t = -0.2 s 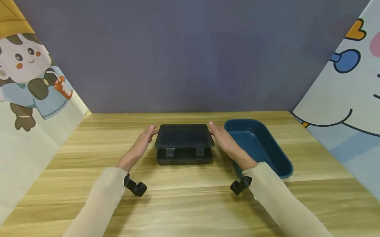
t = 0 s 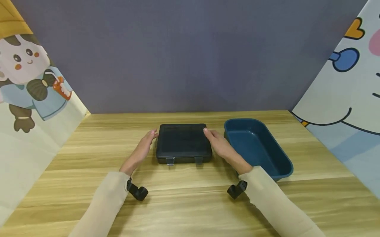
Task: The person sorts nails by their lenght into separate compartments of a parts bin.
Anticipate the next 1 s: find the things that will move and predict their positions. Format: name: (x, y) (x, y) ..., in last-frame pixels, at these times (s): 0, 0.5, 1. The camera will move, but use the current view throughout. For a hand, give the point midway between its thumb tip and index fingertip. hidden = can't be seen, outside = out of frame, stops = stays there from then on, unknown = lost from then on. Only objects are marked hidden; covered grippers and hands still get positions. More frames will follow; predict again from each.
left hand: (154, 129) (162, 137) (165, 148)
right hand: (208, 129) (205, 133) (201, 147)

